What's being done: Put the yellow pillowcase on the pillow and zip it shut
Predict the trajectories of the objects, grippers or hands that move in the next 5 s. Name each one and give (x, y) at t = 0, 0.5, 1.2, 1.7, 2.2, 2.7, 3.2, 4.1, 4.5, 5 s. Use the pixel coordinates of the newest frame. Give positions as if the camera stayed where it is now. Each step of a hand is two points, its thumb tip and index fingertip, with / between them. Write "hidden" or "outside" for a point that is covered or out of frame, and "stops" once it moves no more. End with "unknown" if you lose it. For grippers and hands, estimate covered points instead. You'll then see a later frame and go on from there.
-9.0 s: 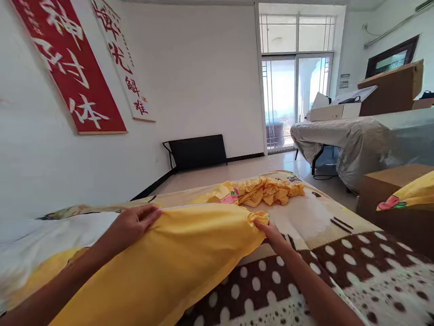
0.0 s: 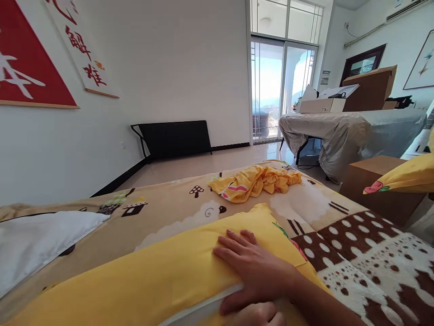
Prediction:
pillow in yellow pillowcase: (170, 276) (175, 294) (162, 319) outside (168, 317) (175, 313) (167, 319) outside stops
right hand: (223, 313)/(213, 256) (256, 238)/(248, 238) (253, 223)/(246, 215) (257, 221)/(256, 222) (259, 216)/(252, 211) (265, 211)/(260, 209) (262, 208)/(254, 205) (264, 217)/(252, 208) (262, 218)/(255, 211) (255, 213)/(253, 212)

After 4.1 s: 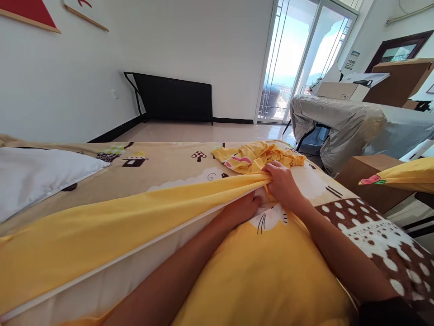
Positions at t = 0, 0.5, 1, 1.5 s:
left hand: (259, 196)/(263, 185) (260, 200)/(264, 186) (262, 206)/(262, 188) (263, 198)/(263, 191)
right hand: (274, 183)/(262, 175) (271, 184)/(264, 178) (265, 179)/(262, 179) (266, 187)/(260, 182)

